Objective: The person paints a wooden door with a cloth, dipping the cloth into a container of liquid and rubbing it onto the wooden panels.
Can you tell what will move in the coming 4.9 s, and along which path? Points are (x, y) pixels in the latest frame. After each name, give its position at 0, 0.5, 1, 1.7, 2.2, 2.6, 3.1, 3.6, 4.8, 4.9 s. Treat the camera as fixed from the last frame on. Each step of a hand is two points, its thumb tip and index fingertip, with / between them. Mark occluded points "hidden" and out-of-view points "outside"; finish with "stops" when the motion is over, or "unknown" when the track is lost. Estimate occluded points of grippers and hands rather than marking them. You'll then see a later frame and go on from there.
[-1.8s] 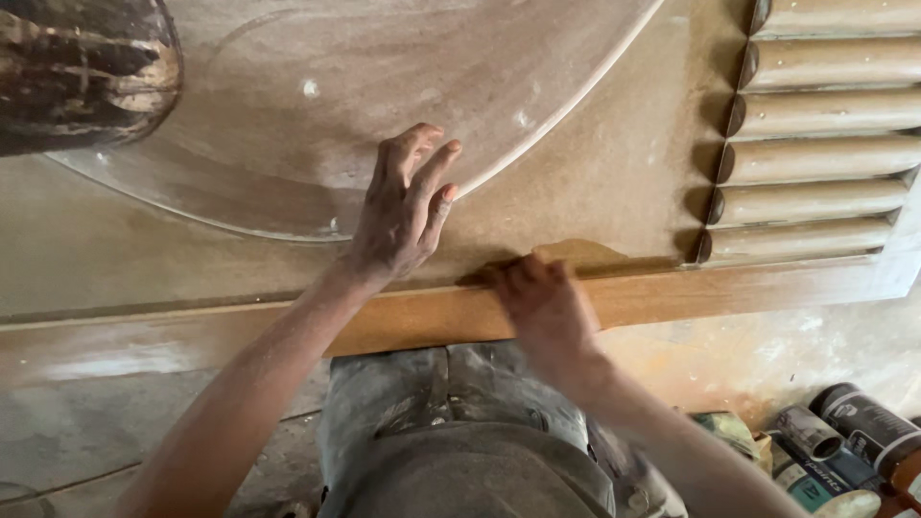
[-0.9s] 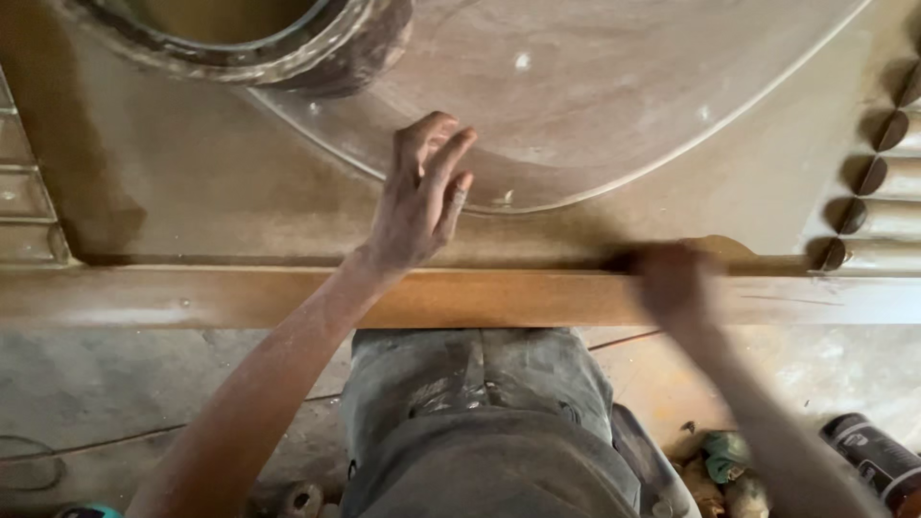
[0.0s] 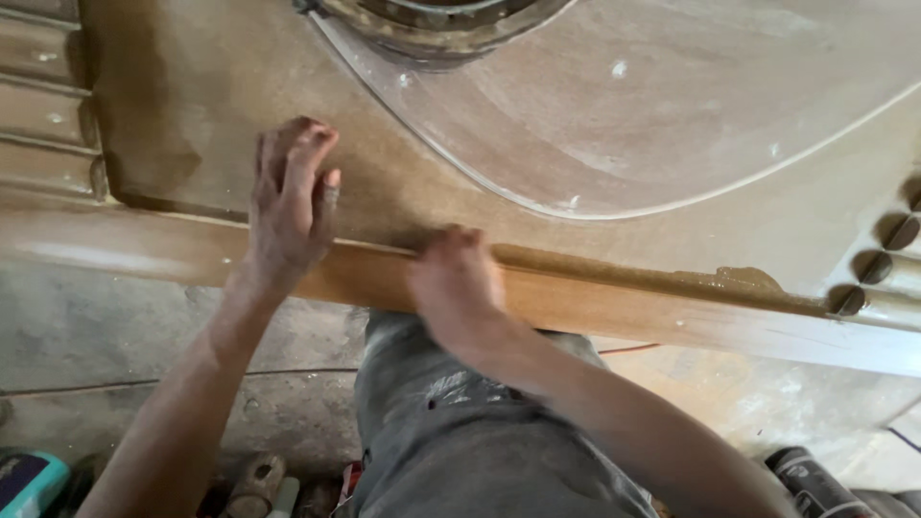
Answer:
brown stain-soaked cloth: (614, 276) (464, 254) (552, 272) (345, 207) (343, 197) (341, 189) (788, 284) (886, 302) (846, 278) (821, 277)
left hand: (336, 168)/(335, 135) (206, 162)/(188, 129) (140, 148)/(118, 119) (79, 148)/(45, 112) (86, 147)/(62, 119) (71, 141)/(59, 114) (472, 135)/(475, 105) (672, 197)/(702, 180) (692, 229)/(745, 215) (683, 228)/(736, 215)
right hand: (451, 295)/(450, 283) (473, 281)/(464, 270) (571, 307)/(547, 272) (374, 257)/(337, 243) (278, 244)/(259, 202) (369, 260)/(318, 208) (811, 321)/(772, 289) (907, 322)/(906, 302) (869, 315)/(866, 307) (844, 306)/(821, 284)

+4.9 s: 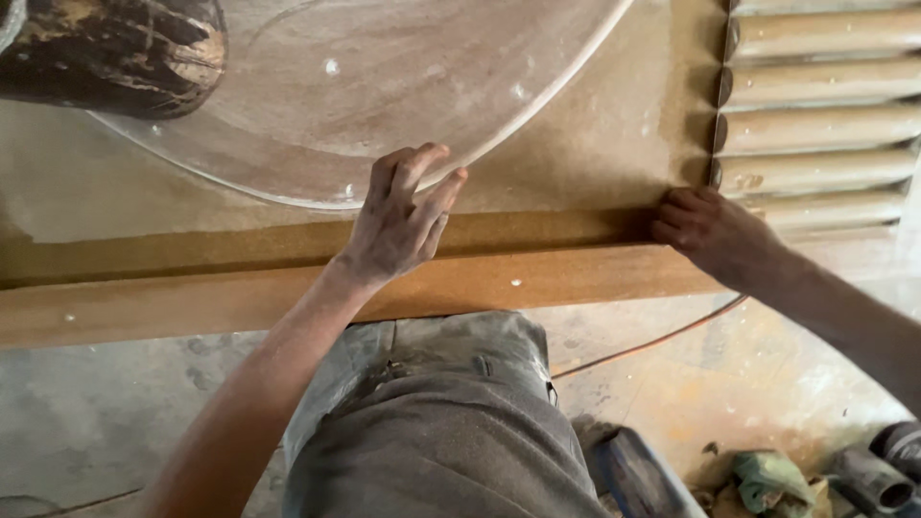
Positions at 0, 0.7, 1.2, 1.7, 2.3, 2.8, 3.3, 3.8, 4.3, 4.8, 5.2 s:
brown stain-soaked cloth: (665, 216) (475, 209) (640, 208) (112, 194) (272, 196) outside outside outside outside outside outside
dark metal paint can: (108, 52) (108, 52) (108, 52) (108, 52) (108, 52) outside outside outside outside outside outside
left hand: (447, 197)/(466, 172) (349, 197)/(348, 171) (216, 206)/(204, 179) outside outside outside outside outside outside outside outside
right hand: (693, 240)/(668, 223) (498, 257)/(461, 240) (668, 235)/(627, 225) (147, 236)/(114, 225) (293, 216)/(258, 190) outside outside outside outside outside outside

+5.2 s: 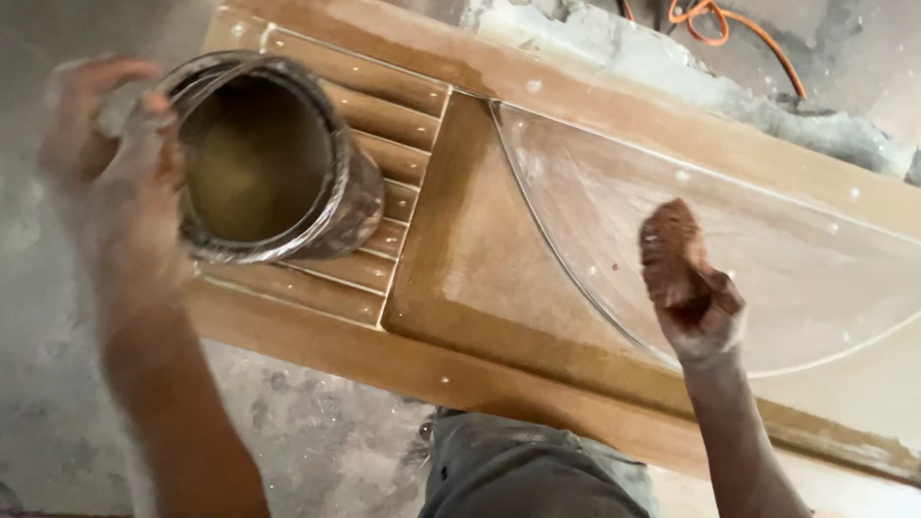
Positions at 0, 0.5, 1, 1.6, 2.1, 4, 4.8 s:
brown stain-soaked cloth: (671, 256) (772, 255) (774, 234) (655, 209) (798, 251) (594, 173) (493, 105)
dark metal paint can: (271, 161) (228, 208) stops
left hand: (160, 90)/(151, 69) (369, 184)/(335, 142) (500, 194)/(502, 157) (530, 210)/(533, 180) (547, 227)/(534, 197) (483, 201)/(457, 192) (467, 191)/(453, 186)
right hand: (710, 274)/(675, 222) (781, 276)/(800, 231) (762, 260)/(799, 219) (682, 246)/(674, 208) (795, 262)/(799, 231) (593, 182)/(590, 161) (504, 134)/(489, 99)

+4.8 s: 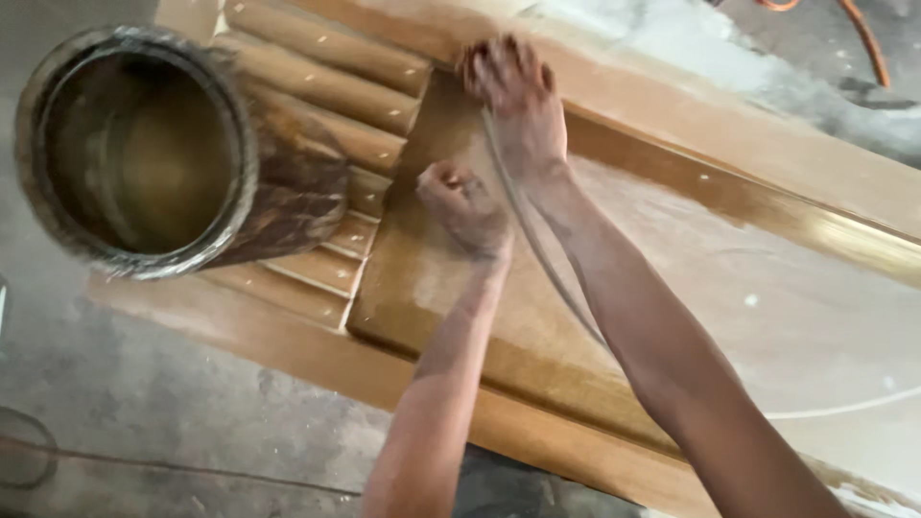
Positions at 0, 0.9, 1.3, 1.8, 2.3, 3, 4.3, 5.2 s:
brown stain-soaked cloth: (489, 62) outside outside outside outside (726, 423) (553, 272) (535, 99)
left hand: (454, 170)/(439, 163) (462, 140)/(435, 129) (504, 163)/(458, 144) (509, 166)/(466, 148) (516, 172)/(475, 150) (508, 198)/(475, 171) (475, 258)/(469, 231) (429, 244)/(432, 218)
right hand: (504, 98)/(484, 54) outside outside outside outside (705, 433)/(719, 415) (555, 326)/(547, 283) (522, 149)/(519, 108)

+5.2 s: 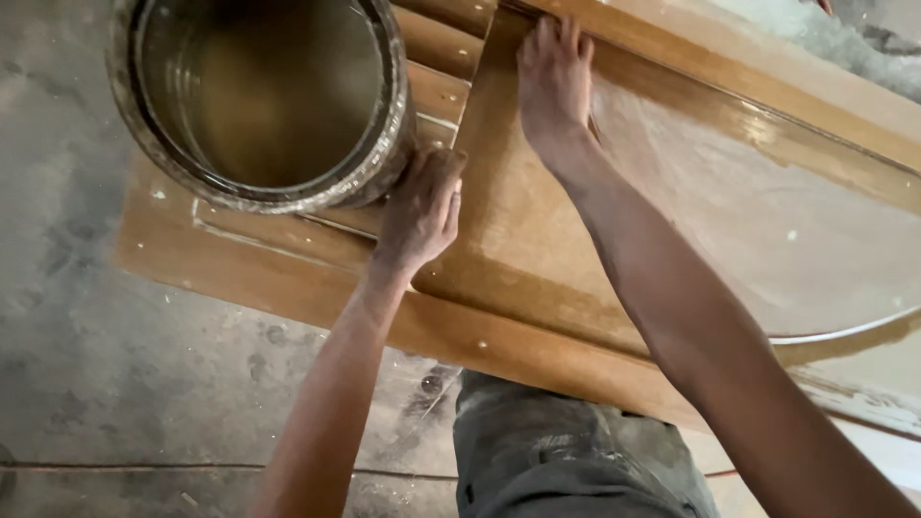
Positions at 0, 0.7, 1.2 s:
brown stain-soaked cloth: (553, 32) (530, 77) (652, 301)
left hand: (459, 182)/(462, 154) (460, 186)/(462, 156) (414, 178)/(405, 147)
right hand: (541, 86)/(537, 43) (534, 116)/(515, 76) (643, 342)/(633, 289)

